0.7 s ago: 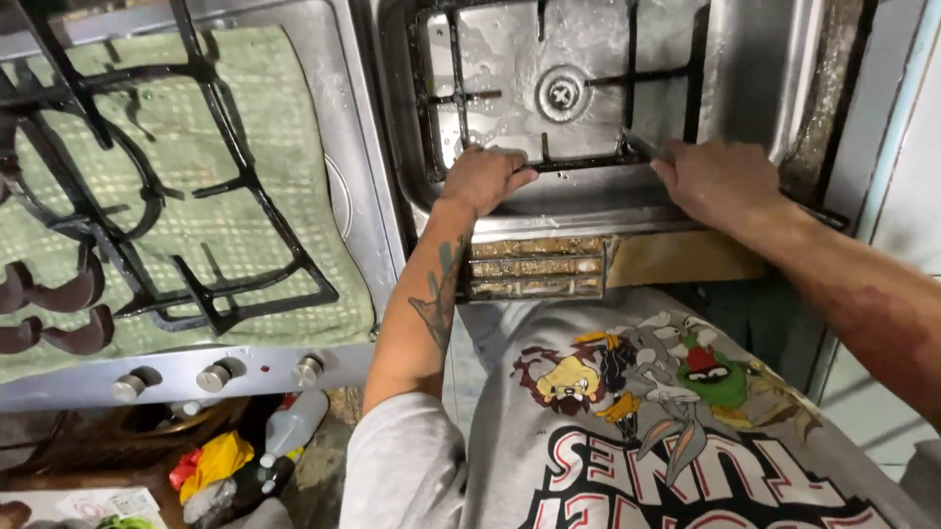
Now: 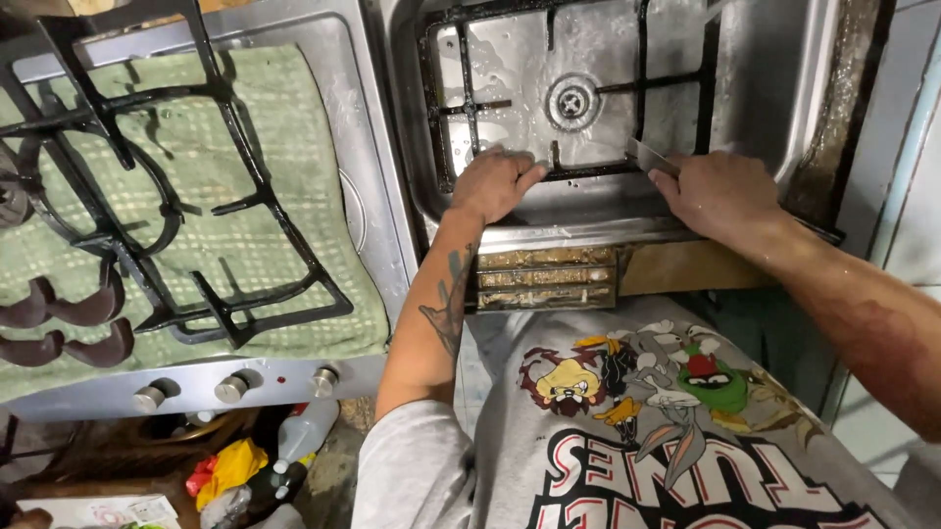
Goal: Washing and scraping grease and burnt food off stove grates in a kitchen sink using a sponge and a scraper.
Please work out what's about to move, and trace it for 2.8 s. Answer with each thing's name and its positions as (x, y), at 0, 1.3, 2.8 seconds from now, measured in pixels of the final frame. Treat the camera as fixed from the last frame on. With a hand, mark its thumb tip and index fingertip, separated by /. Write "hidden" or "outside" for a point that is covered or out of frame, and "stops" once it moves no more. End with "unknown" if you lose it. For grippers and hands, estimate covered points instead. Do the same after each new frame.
metal scraper with black handle: (720, 187) (709, 200) (693, 194)
left hand: (549, 168)/(534, 174) (508, 121)/(506, 95) (491, 128)/(501, 97)
right hand: (652, 181)/(671, 183) (647, 183)/(659, 185) (626, 184)/(648, 193)

